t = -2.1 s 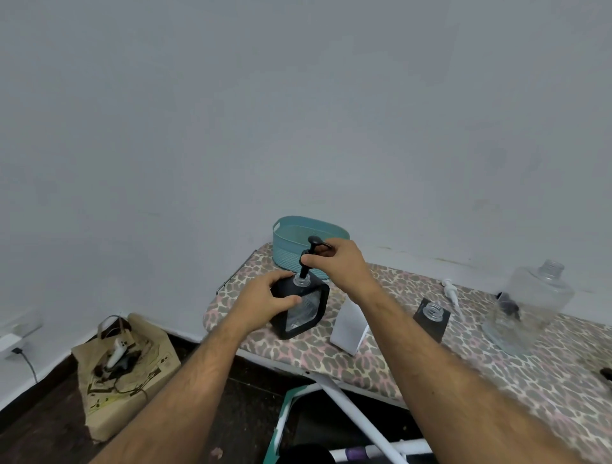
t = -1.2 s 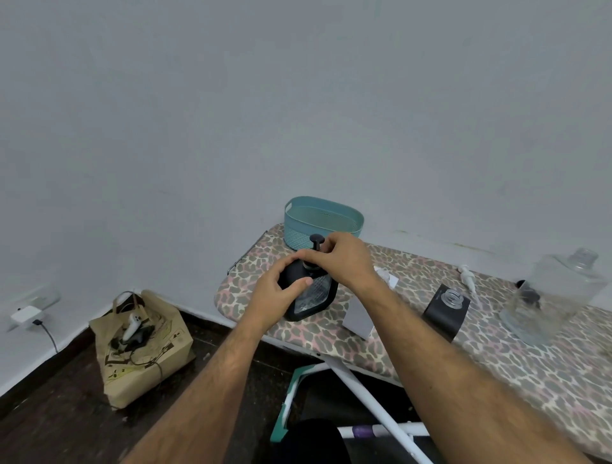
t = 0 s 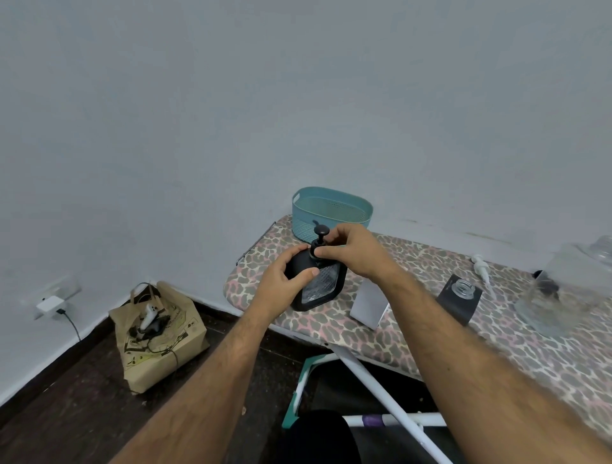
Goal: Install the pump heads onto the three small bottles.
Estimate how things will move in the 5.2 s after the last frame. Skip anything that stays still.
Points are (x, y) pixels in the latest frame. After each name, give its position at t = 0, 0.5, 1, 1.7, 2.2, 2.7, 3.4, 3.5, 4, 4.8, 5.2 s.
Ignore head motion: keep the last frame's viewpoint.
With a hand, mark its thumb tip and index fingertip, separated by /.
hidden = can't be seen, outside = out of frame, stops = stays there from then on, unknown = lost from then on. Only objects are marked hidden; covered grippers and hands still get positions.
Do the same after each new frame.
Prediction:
black square bottle: (318, 281) (317, 281) (316, 282) (310, 283) (310, 283) (311, 282) (310, 282) (309, 282) (306, 282) (298, 263) (298, 263)
black pump head: (319, 239) (319, 236) (319, 236) (317, 236) (316, 237) (317, 236) (317, 236) (317, 236) (317, 236) (302, 229) (302, 229)
left hand: (316, 269)/(308, 245) (316, 268)/(310, 244) (314, 269)/(309, 245) (310, 269)/(309, 244) (310, 272)/(307, 245) (311, 271)/(306, 245) (310, 270)/(305, 247) (310, 271)/(305, 248) (314, 272)/(308, 248) (313, 253)/(298, 236) (414, 243)/(406, 228)
right hand: (314, 251)/(324, 247) (309, 252)/(325, 246) (308, 250)/(324, 246) (294, 248)/(311, 235) (298, 248)/(310, 239) (300, 249)/(318, 247) (305, 245)/(319, 245) (304, 244)/(321, 246) (304, 241)/(322, 246) (346, 232)/(353, 222) (451, 217)/(455, 220)

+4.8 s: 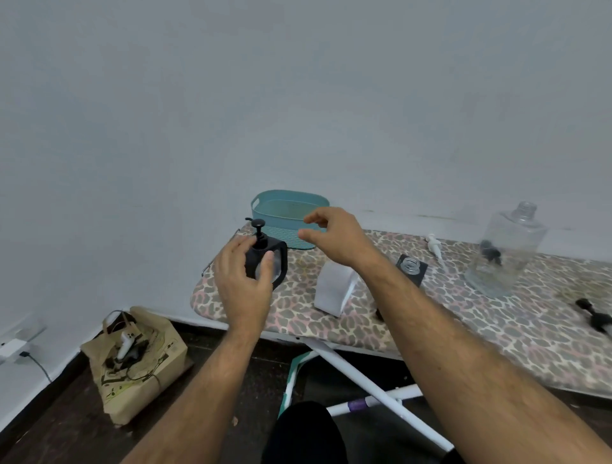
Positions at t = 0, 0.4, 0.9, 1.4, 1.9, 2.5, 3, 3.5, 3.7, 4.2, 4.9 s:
white square bottle: (336, 288) (336, 288) (336, 288) (336, 288) (344, 279) (337, 283) (332, 284) stops
white pump head: (434, 246) (432, 236) (429, 226) (427, 216) (384, 181) (347, 216) (337, 247) stops
left hand: (269, 253)/(254, 238) (361, 231)/(354, 218) (358, 218)/(355, 216) (355, 224)/(355, 223) (351, 250)/(342, 250) (336, 287)/(330, 257) (328, 285)/(321, 255) stops
right hand: (298, 229)/(305, 219) (393, 203)/(398, 205) (432, 236)/(440, 241) (423, 220)/(427, 224) (378, 187)/(381, 180) (344, 225)/(345, 211) (330, 259)/(337, 245) (328, 254)/(336, 250) (329, 257)/(329, 244) (329, 259)/(339, 249) (333, 255)/(352, 215)

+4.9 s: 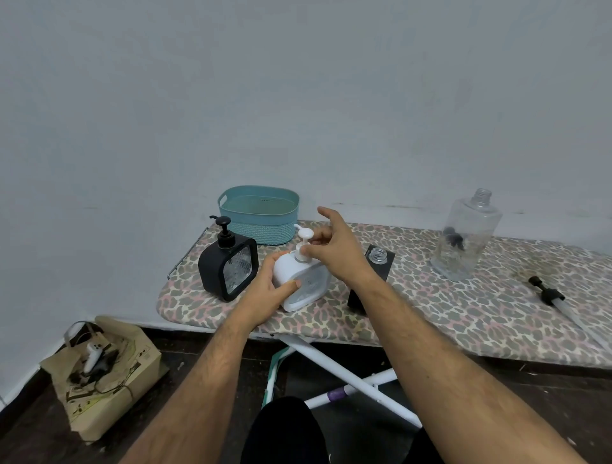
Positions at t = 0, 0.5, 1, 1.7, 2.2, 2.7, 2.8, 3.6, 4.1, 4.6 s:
left hand: (298, 281)/(290, 253) (299, 280)/(290, 253) (300, 280)/(291, 252) (300, 281)/(292, 253) (300, 281)/(291, 255) (302, 281)/(291, 255) (303, 281)/(291, 255) (297, 276)/(281, 252) (298, 253)/(294, 243) (477, 219)/(462, 209)
right hand: (301, 249)/(318, 209) (294, 253)/(311, 210) (301, 253)/(307, 213) (290, 257)/(298, 235) (294, 255)/(305, 249) (295, 251)/(304, 248) (294, 250)/(303, 246) (295, 254)/(298, 254) (336, 228)/(340, 220) (486, 235)/(508, 234)

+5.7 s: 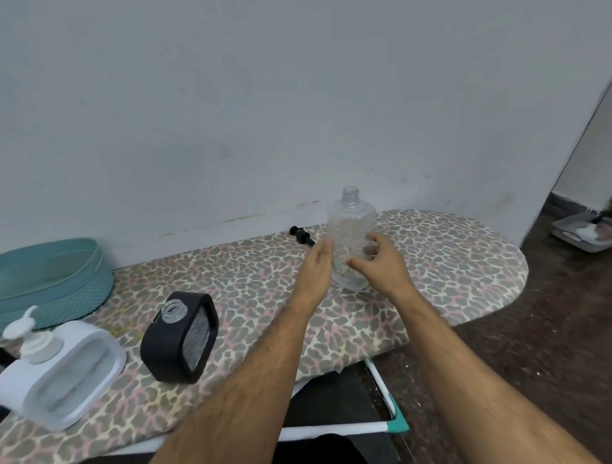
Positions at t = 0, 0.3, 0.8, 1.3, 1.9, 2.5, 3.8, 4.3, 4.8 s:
black square bottle: (180, 337) (180, 337) (180, 337) (180, 337) (180, 337) (186, 323) (199, 332) stops
black pump head: (302, 235) (302, 235) (302, 235) (296, 231) (297, 233) (246, 242) (197, 275) (202, 281) (203, 283)
left hand: (334, 231)/(333, 234) (337, 237)/(339, 238) (322, 245)/(323, 243) (268, 251)/(261, 246) (271, 244)/(262, 239) (192, 327)/(162, 304) (173, 343)/(163, 311) (160, 343)/(157, 313) (165, 343)/(156, 314)
right hand: (347, 258)/(366, 232) (350, 264)/(369, 239) (355, 252)/(395, 228) (298, 239)/(291, 232) (299, 233)/(300, 232) (230, 250)/(231, 244) (171, 306)/(173, 286) (177, 312)/(170, 296) (178, 309)/(182, 300)

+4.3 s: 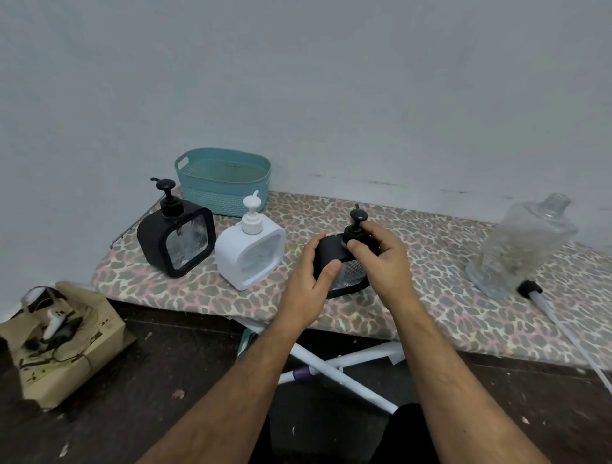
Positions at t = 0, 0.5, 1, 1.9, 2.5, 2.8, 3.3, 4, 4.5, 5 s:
right hand: (351, 239)/(349, 224) (354, 237)/(356, 231) (352, 237)/(355, 230) (350, 238)/(355, 231) (350, 237)/(356, 220) (352, 239)/(350, 230) (353, 234)/(346, 219) (340, 234)/(360, 237) (344, 239)/(346, 237) (341, 241)/(347, 242)

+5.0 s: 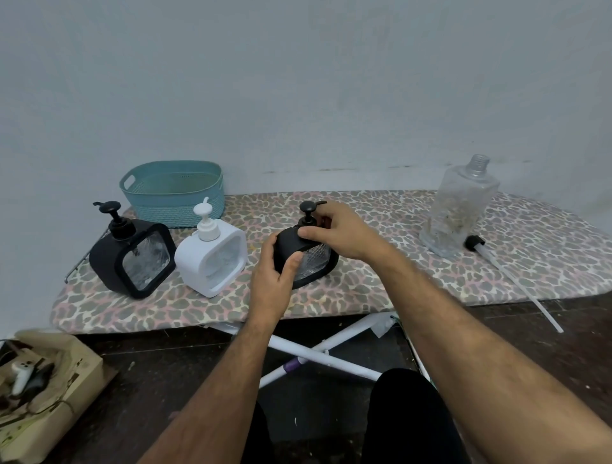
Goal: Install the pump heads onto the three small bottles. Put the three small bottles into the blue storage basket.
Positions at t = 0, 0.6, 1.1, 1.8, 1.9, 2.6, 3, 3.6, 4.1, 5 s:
black square bottle: (133, 258) (133, 258) (133, 258) (133, 258) (133, 258) (133, 258) (130, 261) (112, 189) (143, 161) (152, 180)
black pump head: (116, 218) (116, 218) (116, 218) (116, 218) (116, 218) (116, 218) (121, 218) (100, 141) (137, 126) (145, 158)
black square bottle: (307, 256) (300, 257) (301, 258) (301, 257) (302, 257) (319, 233) (319, 233) (319, 233) (319, 233) hidden
left hand: (300, 250)/(281, 232) (299, 251)/(284, 232) (301, 252)/(285, 234) (306, 257)/(283, 229) (301, 260)/(274, 233) (108, 257)/(72, 247) (136, 262)/(90, 248) (111, 185)/(80, 177) (153, 163)/(121, 154) (165, 181)/(130, 179)
right hand: (297, 230)/(303, 231) (296, 223)/(309, 221) (295, 223)/(308, 222) (299, 225)/(314, 220) (307, 223)/(318, 223) (152, 191)/(153, 196) (157, 207)/(159, 217) (141, 149)/(136, 161) (167, 134)/(154, 142) (174, 173)/(155, 175)

